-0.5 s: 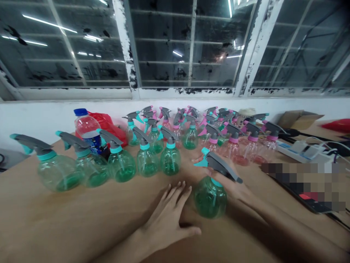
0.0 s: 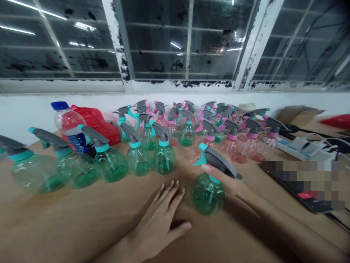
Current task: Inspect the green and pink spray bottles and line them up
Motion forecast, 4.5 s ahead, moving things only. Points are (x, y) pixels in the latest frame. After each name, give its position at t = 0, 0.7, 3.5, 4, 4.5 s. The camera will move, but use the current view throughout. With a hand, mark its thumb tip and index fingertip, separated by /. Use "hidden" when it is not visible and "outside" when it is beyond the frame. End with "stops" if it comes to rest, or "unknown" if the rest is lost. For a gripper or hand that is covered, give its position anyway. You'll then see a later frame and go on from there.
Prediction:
green spray bottle with teal collar: (209, 186) (208, 187) (212, 193) (214, 194) (200, 171)
right hand: (201, 166)/(197, 164) (200, 170)/(193, 161) (204, 183)/(198, 167) (213, 209)/(213, 172) (197, 178)/(202, 162)

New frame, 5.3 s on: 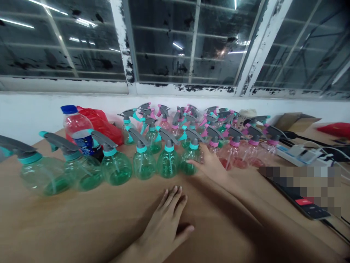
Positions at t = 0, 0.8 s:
left hand: (193, 229)/(188, 199) (189, 220)/(193, 196)
right hand: (189, 160)/(195, 144) (212, 151)/(218, 142)

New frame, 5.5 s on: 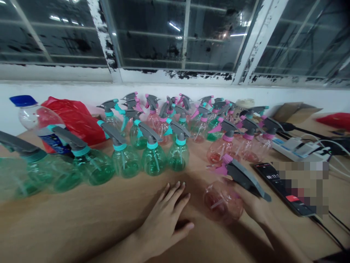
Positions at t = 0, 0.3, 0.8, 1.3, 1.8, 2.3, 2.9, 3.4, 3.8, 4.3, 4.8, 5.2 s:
pink spray bottle with grey head: (224, 194) (224, 194) (224, 194) (224, 194) (223, 194) (224, 193) (225, 195) (225, 192) (218, 174) (202, 149) stops
right hand: (221, 177)/(220, 182) (217, 175)/(213, 176) (218, 178)/(213, 177) (221, 182)/(223, 187) (218, 176)/(213, 177) (218, 179)/(214, 173) (213, 182)/(221, 183) (224, 213)/(236, 186) (216, 189)/(226, 168) (200, 158)/(209, 144) (205, 156)/(212, 141) (205, 149)/(209, 139)

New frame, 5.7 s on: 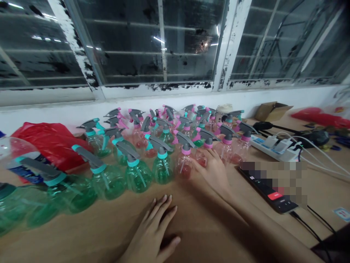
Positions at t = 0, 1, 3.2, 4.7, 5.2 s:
pink spray bottle with grey head: (206, 150) (205, 152) hidden hidden (175, 198)
left hand: (175, 237)/(177, 209) (176, 236)/(178, 209) (175, 254)/(173, 212) (159, 240)/(160, 213) (161, 239)/(160, 212)
right hand: (190, 159)/(195, 150) (206, 146)/(210, 144) unknown

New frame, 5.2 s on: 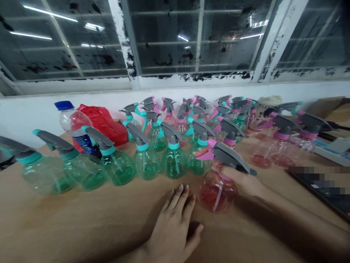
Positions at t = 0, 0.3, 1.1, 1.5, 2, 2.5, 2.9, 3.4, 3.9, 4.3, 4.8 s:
right hand: (212, 166)/(207, 161) (210, 165)/(212, 168) (205, 168)/(201, 161) (204, 169)/(197, 151) (207, 169)/(205, 169) (206, 169)/(198, 153) (207, 169)/(198, 153) (206, 167)/(200, 159) stops

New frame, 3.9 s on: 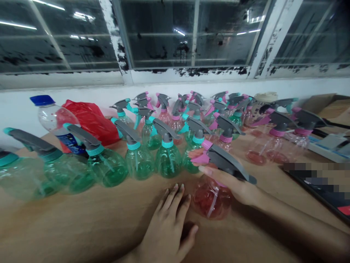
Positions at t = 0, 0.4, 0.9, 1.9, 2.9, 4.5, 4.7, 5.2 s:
pink spray bottle with grey head: (214, 189) (215, 189) (214, 189) (213, 189) (216, 190) (262, 149) (251, 141) (247, 138)
left hand: (190, 225)/(191, 198) (191, 225)/(191, 198) (190, 224)/(191, 198) (190, 225)/(191, 198) (191, 225)/(191, 198) (233, 212)/(234, 189) (239, 208)/(239, 185) (240, 208)/(241, 184)

